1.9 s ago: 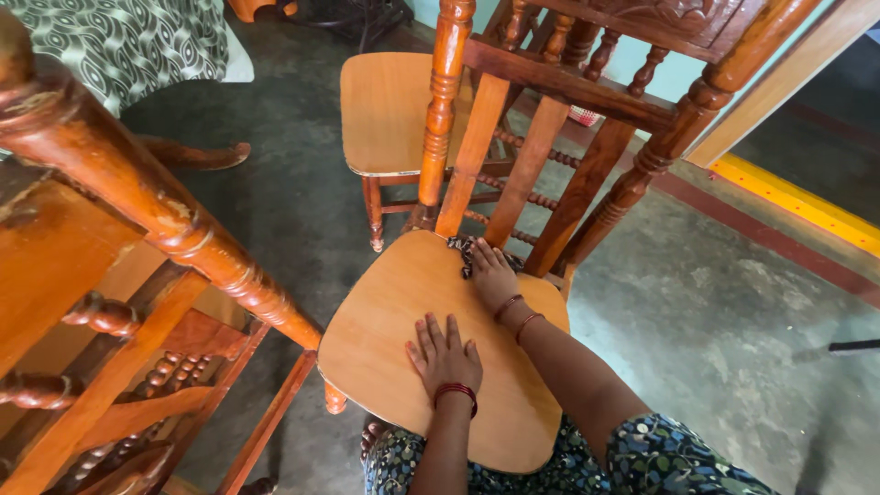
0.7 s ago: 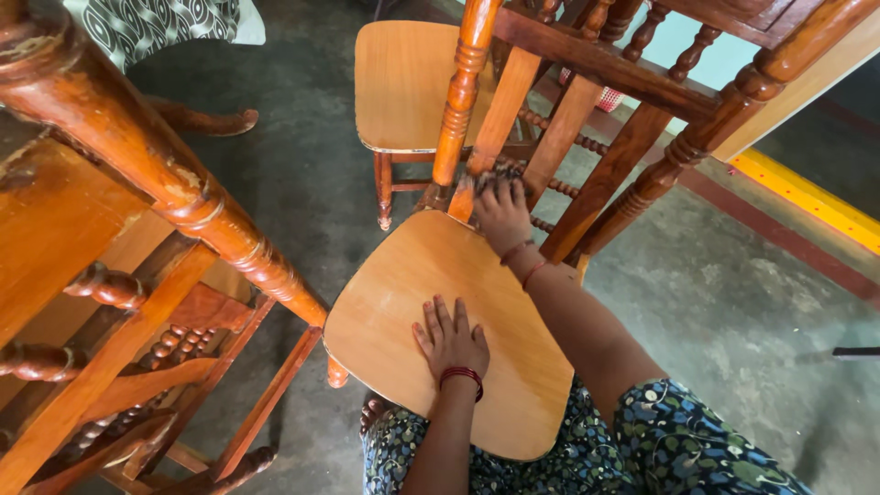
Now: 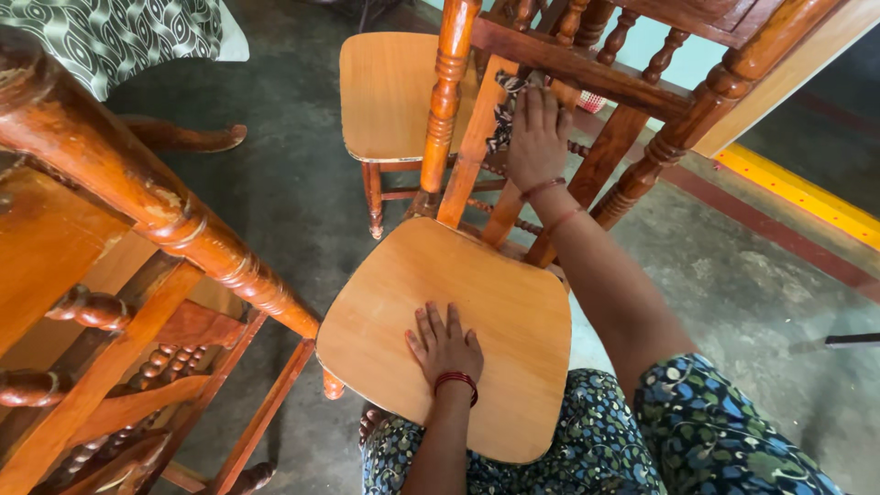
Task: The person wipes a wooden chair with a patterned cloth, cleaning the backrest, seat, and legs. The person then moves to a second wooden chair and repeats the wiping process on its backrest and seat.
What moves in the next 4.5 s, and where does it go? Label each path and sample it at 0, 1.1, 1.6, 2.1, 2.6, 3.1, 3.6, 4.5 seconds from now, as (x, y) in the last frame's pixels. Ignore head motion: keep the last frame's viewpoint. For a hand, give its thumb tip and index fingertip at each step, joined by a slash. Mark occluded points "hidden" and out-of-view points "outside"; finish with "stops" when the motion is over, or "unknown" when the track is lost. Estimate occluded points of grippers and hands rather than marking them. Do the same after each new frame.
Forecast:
dark patterned cloth: (513, 107) (549, 153) (524, 217) (548, 219) (555, 225) (492, 283) (514, 182) (442, 188)
right hand: (510, 141)/(516, 102) (544, 182)/(556, 148) (515, 234)/(522, 211) (548, 220)/(562, 206) (548, 231)/(551, 220) (505, 281)/(496, 265) (500, 213)/(499, 180) (428, 211)/(422, 191)

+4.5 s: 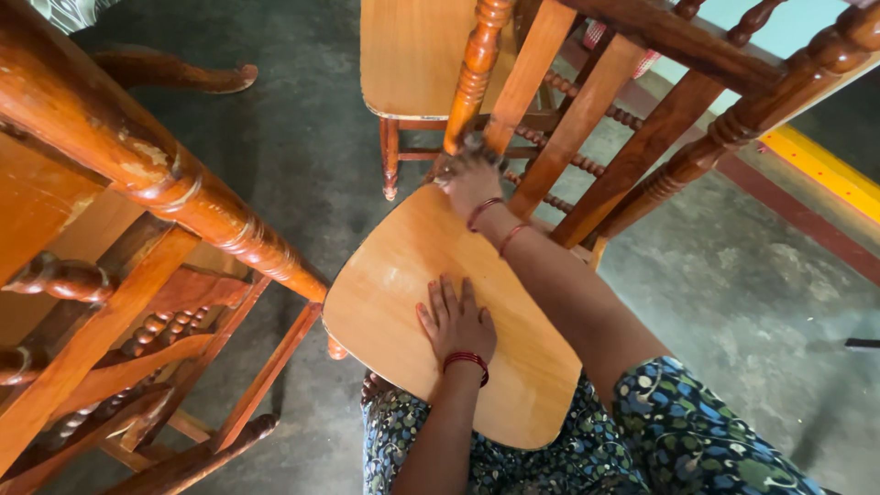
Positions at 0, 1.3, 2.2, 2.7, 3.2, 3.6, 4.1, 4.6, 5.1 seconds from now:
dark patterned cloth: (467, 151) (528, 288) (442, 298) (481, 258) (492, 261) (502, 270) (528, 253) (525, 253) (454, 232)
left hand: (485, 311)/(462, 280) (458, 333)/(436, 306) (423, 336)/(386, 306) (425, 335)/(391, 302) (445, 332)/(420, 305) (463, 283)/(437, 268) (464, 264)/(446, 244) (456, 263)/(445, 246) (481, 302)/(447, 267)
right hand: (450, 175)/(446, 152) (520, 318)/(528, 296) (449, 317)/(455, 299) (483, 272)/(493, 257) (494, 281)/(504, 264) (506, 284)/(517, 270) (521, 257)/(531, 252) (520, 257)/(532, 250) (449, 246)/(452, 219)

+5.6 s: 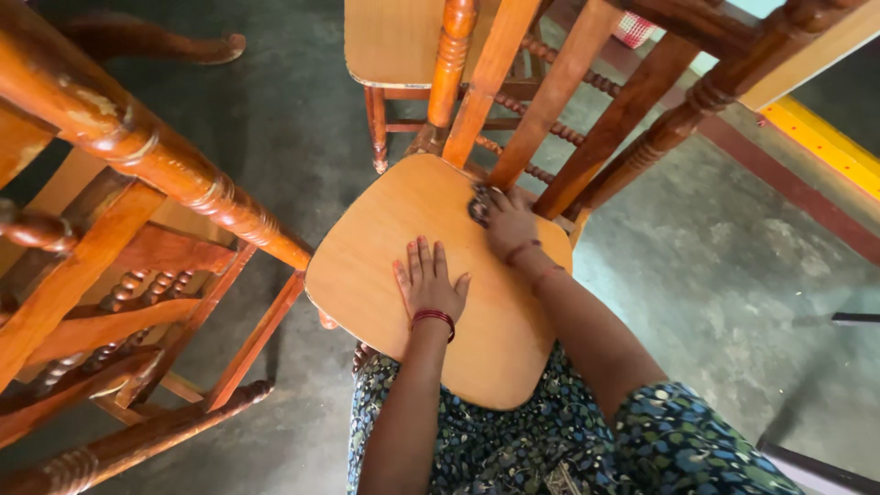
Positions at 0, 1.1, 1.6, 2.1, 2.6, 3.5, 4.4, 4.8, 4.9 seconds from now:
dark patterned cloth: (484, 205) (552, 215) (502, 246) (355, 227) (457, 348) (427, 199) (495, 287) (584, 84) (654, 23)
left hand: (467, 275)/(434, 242) (454, 275)/(425, 245) (456, 278)/(434, 254) (383, 270)/(342, 254) (411, 291)/(383, 280) (418, 301)/(391, 272) (476, 289)/(447, 257) stops
right hand: (490, 221)/(486, 198) (555, 224)/(553, 209) (499, 259)/(494, 245) (362, 259)/(352, 235) (476, 382)/(455, 382) (439, 223)/(423, 204) (505, 295)/(498, 287) (584, 120)/(591, 106) (617, 75)/(634, 47)

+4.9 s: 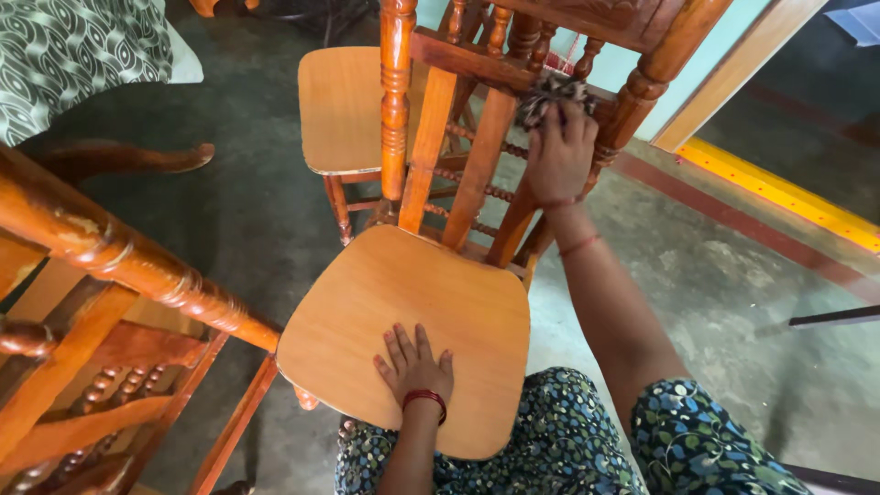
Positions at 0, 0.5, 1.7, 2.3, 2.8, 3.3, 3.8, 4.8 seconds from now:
dark patterned cloth: (553, 100) (489, 224) (473, 227) (503, 114) (490, 113) (494, 119) (497, 127) (534, 142)
right hand: (534, 144)/(541, 120) (496, 254)/(495, 235) (463, 254)/(455, 244) (472, 133)/(478, 121) (465, 140)/(474, 121) (468, 129)/(475, 120) (464, 144)/(471, 130) (524, 156)/(531, 152)

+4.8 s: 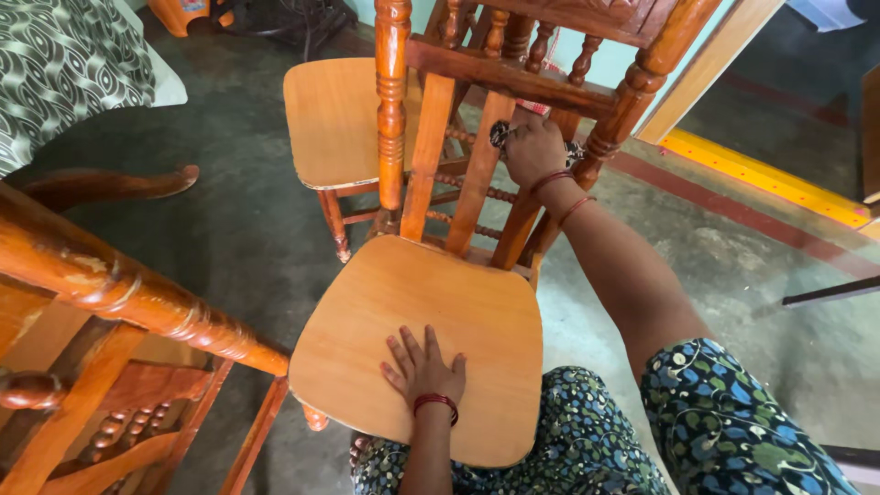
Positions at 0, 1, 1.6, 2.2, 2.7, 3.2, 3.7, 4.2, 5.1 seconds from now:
dark patterned cloth: (520, 136) (498, 181) (462, 170) (448, 166) (440, 234) (475, 231) (521, 190) (563, 76) outside
right hand: (511, 150)/(518, 146) (498, 194)/(500, 189) (451, 187)/(446, 161) (431, 183)/(433, 174) (424, 260)/(422, 240) (479, 237)/(485, 206) (525, 202)/(535, 170) (549, 105)/(548, 71) (567, 20)/outside

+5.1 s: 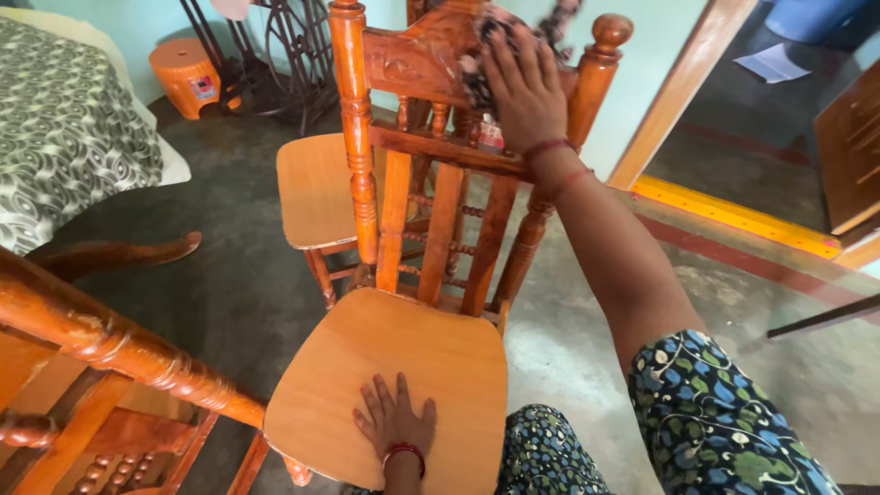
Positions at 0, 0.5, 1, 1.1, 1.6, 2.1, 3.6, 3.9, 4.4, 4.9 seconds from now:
dark patterned cloth: (506, 52) (591, 55) (590, 48) (602, 56) (677, 84) (727, 80) hidden hidden (757, 172) (592, 165)
wooden chair with carved slatted backrest: (422, 313) (418, 319) (426, 322) (423, 322) (431, 322) (439, 315) (465, 315) (457, 298) (430, 299) (401, 318)
left hand: (431, 402)/(397, 373) (426, 406)/(392, 377) (469, 430)/(431, 393) (485, 446)/(445, 400) (490, 475)/(457, 412) (494, 487)/(471, 413) outside/(495, 436) (444, 464)/(450, 401) (382, 408)/(395, 377) (376, 428)/(371, 393)
right hand: (506, 85)/(490, 47) (572, 89)/(577, 51) (590, 49)/(605, 16) (607, 58)/(622, 21) (687, 90)/(707, 53) (744, 90)/(760, 65) (630, 115)/(628, 111) (636, 122)/(635, 117) (714, 152)/(715, 144) (602, 149)/(605, 122)

